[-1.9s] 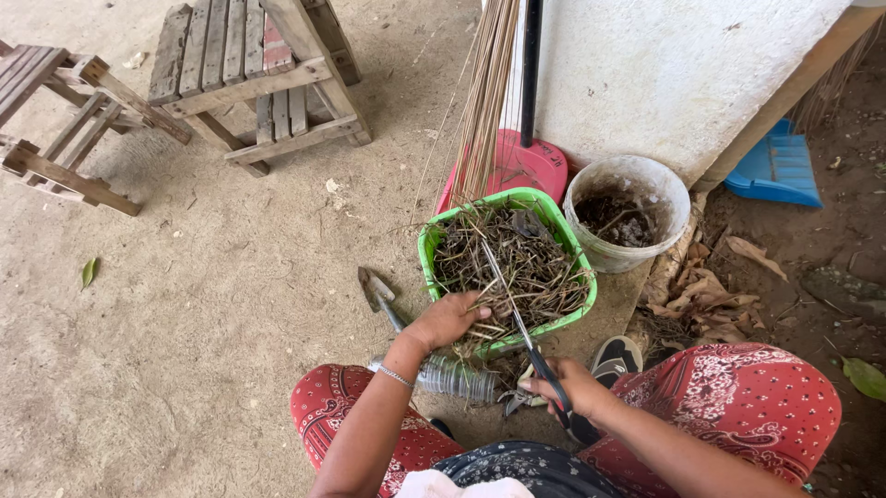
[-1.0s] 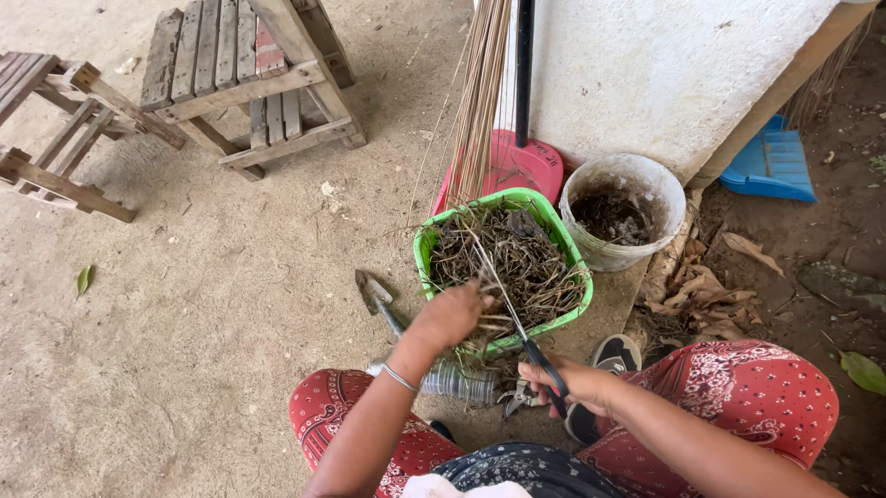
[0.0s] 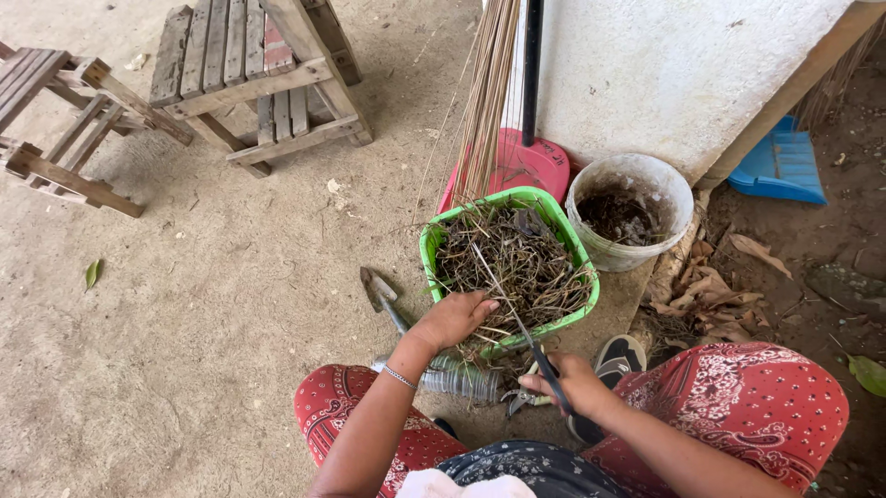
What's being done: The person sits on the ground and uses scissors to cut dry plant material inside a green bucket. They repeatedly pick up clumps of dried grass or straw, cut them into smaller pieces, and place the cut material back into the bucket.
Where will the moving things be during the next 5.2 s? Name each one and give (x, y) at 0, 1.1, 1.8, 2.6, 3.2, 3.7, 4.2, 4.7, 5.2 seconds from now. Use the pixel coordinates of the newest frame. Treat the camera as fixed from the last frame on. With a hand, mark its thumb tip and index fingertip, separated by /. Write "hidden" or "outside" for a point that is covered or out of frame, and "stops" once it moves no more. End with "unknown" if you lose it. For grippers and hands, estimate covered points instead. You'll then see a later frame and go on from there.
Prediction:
long scissors with black and red handles: (534, 346) (531, 349) (559, 321) (575, 267) (600, 254) (592, 261) (603, 247) (624, 240) (636, 247)
large tangled clump of dried grass: (514, 260) (514, 260) (506, 269) (500, 270) (503, 265) (506, 284) (501, 268) (488, 263) (497, 265)
left hand: (497, 302)/(484, 304) (513, 340)/(499, 314) (454, 216)/(425, 207) (512, 283)/(495, 242) (477, 252)/(459, 219) (464, 278)/(464, 269) (446, 249)/(441, 247) (529, 289)/(537, 235) (494, 242)/(504, 212)
right hand: (523, 378)/(541, 382) (519, 381)/(535, 380) (556, 352)/(575, 356) (577, 308)/(606, 306) (596, 294)/(612, 296) (589, 301)/(605, 302) (598, 286)/(611, 290) (612, 283)/(627, 286) (621, 285)/(638, 290)

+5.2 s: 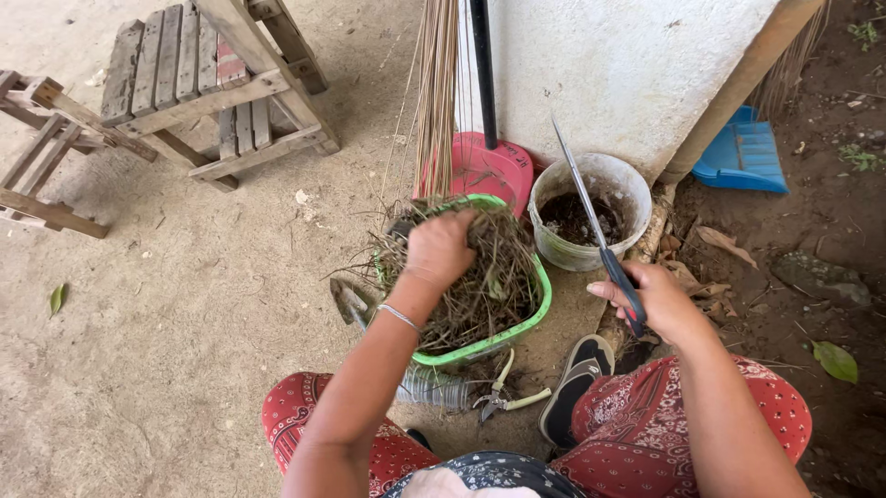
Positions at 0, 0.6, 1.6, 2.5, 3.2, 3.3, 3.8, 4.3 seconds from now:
long scissors with black and red handles: (605, 250) (604, 252) (640, 213) (635, 277) (646, 208) (628, 227) (651, 247) (706, 209)
dirty white bucket: (590, 210) (590, 210) (590, 210) (573, 219) (582, 250) stops
large tangled clump of dried grass: (468, 273) (467, 272) (475, 273) (473, 270) (466, 246) (470, 245) (487, 221) (585, 171)
left hand: (463, 249)/(471, 219) (474, 278)/(454, 231) (459, 283)/(471, 249) (459, 287)/(460, 266) (438, 249)/(454, 192) (429, 247)/(451, 191) (437, 219)/(448, 147) (531, 171)/(575, 106)
right hand: (591, 290)/(608, 293) (593, 294)/(608, 295) (625, 243)/(637, 258) (592, 268)/(600, 287) (627, 251)/(639, 237) (623, 275)/(638, 261) (673, 299)/(668, 280) (716, 256)/(725, 234)

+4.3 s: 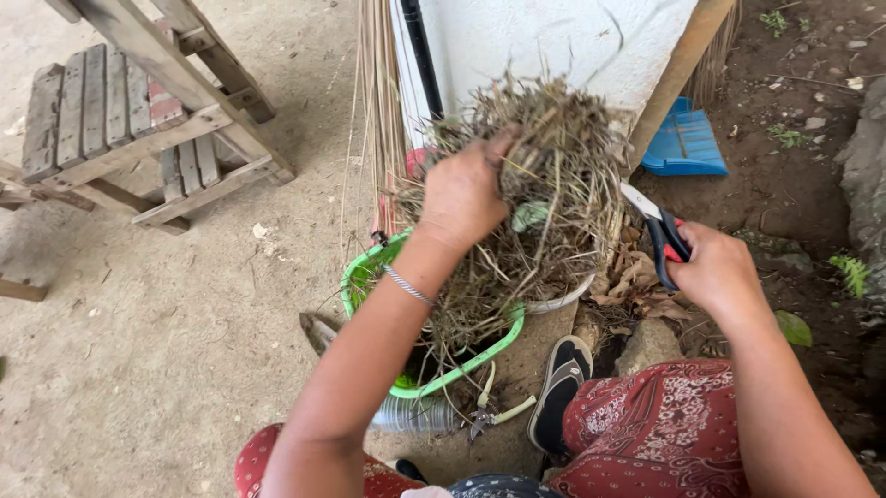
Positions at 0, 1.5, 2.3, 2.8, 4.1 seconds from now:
long scissors with black and red handles: (655, 214) (735, 228) (641, 306) (584, 353) (530, 342)
large tangled clump of dried grass: (533, 194) (555, 244) stops
left hand: (481, 198)/(515, 130) (514, 296)/(493, 204) (487, 313)/(465, 250) (467, 288)/(458, 266) (478, 320)/(473, 298)
right hand: (670, 260)/(675, 237) (774, 257)/(781, 255) (618, 258)/(621, 263) (613, 359)/(599, 382) (524, 381)/(544, 378)

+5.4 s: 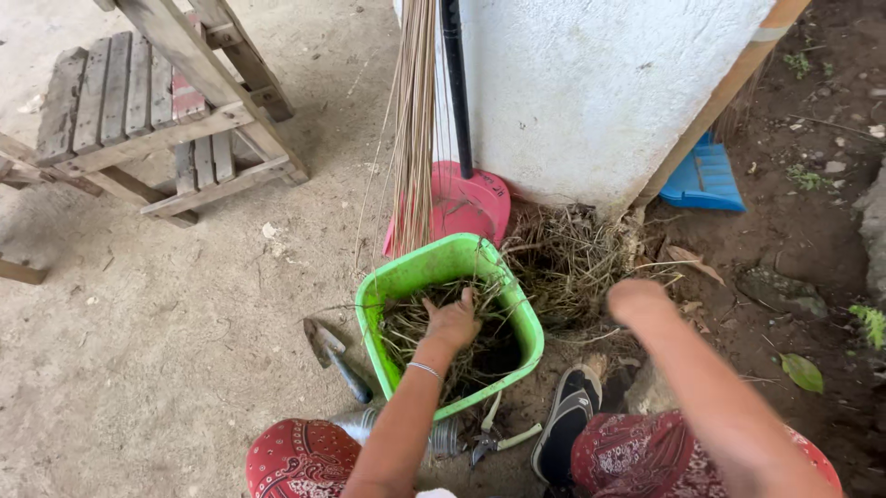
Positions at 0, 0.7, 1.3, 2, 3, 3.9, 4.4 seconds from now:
long scissors with black and red handles: hidden (660, 304) (494, 351) (532, 385) (510, 354) (565, 390) (559, 411)
small bunch of dry stems: (440, 326) (438, 314) (437, 325) (448, 316) (449, 318) (451, 318) (459, 316)
left hand: (479, 322)/(466, 285) (510, 315)/(493, 289) (456, 336)/(458, 324) (448, 313)/(440, 316) (424, 293)/(421, 295) (488, 379)/(505, 325) (461, 321)/(446, 290)
right hand: (626, 305)/(630, 309) (688, 329)/(674, 351) (498, 383)/(514, 398) (552, 411)/(544, 443) (505, 385)/(522, 396) (583, 427)/(574, 440) (577, 450)/(574, 459)

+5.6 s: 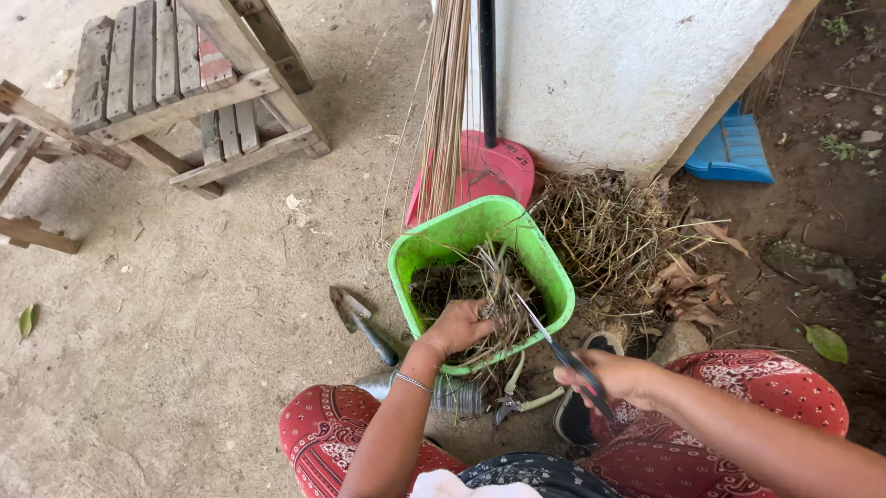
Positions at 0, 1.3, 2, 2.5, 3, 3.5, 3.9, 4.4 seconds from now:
long scissors with black and red handles: (551, 342) (574, 353) (556, 334) (560, 330) (557, 337) (554, 334) (553, 355) (544, 338)
small bunch of dry stems: (498, 302) (486, 297) (498, 310) (499, 308) (495, 309) (496, 308) (498, 321) (503, 297)
left hand: (501, 322)/(487, 308) (484, 284)/(467, 274) (501, 292)/(490, 289) (503, 298)/(494, 290) (485, 279)/(477, 279) (506, 323)/(476, 288) (510, 336)/(498, 309) (497, 324)/(488, 293)
right hand: (555, 371)/(565, 372) (576, 386)/(589, 394) (563, 374)/(577, 372) (565, 370)/(583, 371) (561, 380)/(573, 383) (561, 379)/(579, 373) (561, 389)/(574, 389) (547, 372)/(555, 370)

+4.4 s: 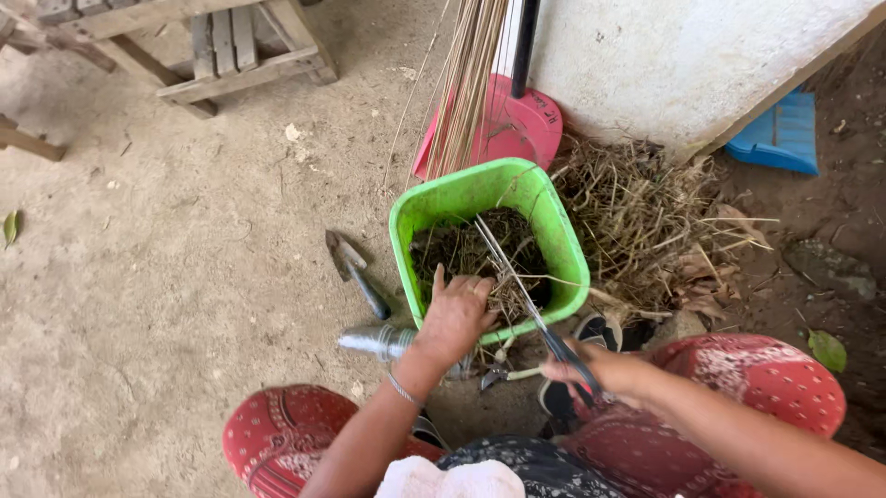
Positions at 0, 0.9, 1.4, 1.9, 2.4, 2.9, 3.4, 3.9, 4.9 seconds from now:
long scissors with black and red handles: (543, 329) (532, 346) (527, 349) (530, 342) (529, 334) (545, 364) (527, 330) (525, 335) (562, 372)
small bunch of dry stems: (503, 285) (487, 304) (478, 309) (490, 302) (483, 299) (451, 276) (479, 288) (487, 299) (442, 259)
left hand: (494, 314)/(486, 280) (480, 301)/(458, 287) (474, 309)/(471, 292) (489, 310)/(469, 285) (480, 305)/(477, 283) (437, 248)/(416, 229) (478, 289)/(454, 265) (479, 320)/(472, 288) (424, 238)/(408, 232)
right hand: (544, 367)/(551, 362) (532, 398)/(541, 378) (522, 386)/(536, 383) (524, 382)/(542, 380) (518, 369)/(540, 372) (545, 406)/(546, 399) (520, 374)/(535, 367) (521, 371)/(533, 367) (583, 412)/(566, 410)

